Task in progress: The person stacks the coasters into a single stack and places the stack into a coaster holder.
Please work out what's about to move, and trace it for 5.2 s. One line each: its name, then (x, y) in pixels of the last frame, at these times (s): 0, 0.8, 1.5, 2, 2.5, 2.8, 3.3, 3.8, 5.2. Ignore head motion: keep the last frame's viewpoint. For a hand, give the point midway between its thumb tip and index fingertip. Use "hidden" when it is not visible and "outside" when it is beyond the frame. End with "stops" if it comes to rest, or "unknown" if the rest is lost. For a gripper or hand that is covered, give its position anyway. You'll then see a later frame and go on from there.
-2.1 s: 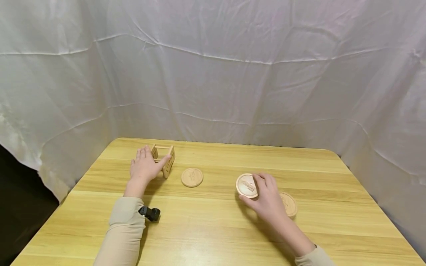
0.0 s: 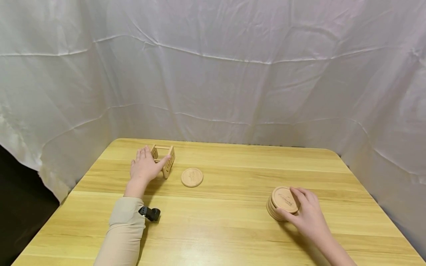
right hand: (285, 199) (286, 201) (284, 201) (284, 200) (284, 198) (280, 193) (263, 189) (243, 188) (202, 186)

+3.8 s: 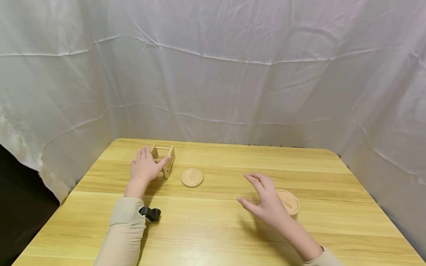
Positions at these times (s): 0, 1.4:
right hand: (243, 188) (202, 186)

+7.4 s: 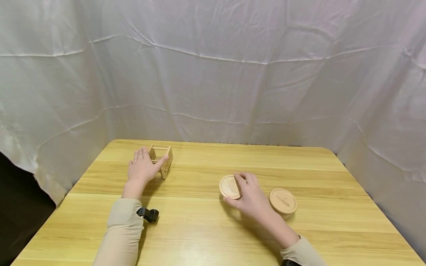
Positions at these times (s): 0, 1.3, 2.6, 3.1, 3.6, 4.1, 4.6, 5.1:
round wooden coaster: (231, 187) (261, 192) (283, 199) stops
right hand: (230, 186) (261, 192) (282, 198) (283, 198) (283, 197) (284, 196) (288, 197) (283, 204)

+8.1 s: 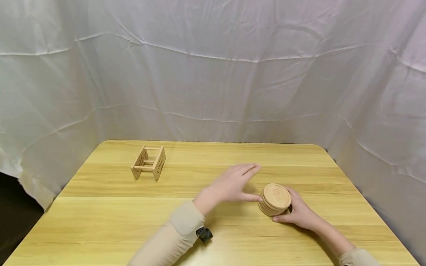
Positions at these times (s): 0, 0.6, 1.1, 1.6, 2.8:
round wooden coaster: (277, 195) (277, 195) (277, 195) (277, 195) (272, 177)
stack of wooden coasters: (274, 200) (275, 201) (275, 200) (275, 200) (275, 186)
left hand: (263, 183) (275, 191) (277, 194) (276, 195) (272, 179)
right hand: (275, 202) (275, 202) (276, 201) (275, 201) (281, 188)

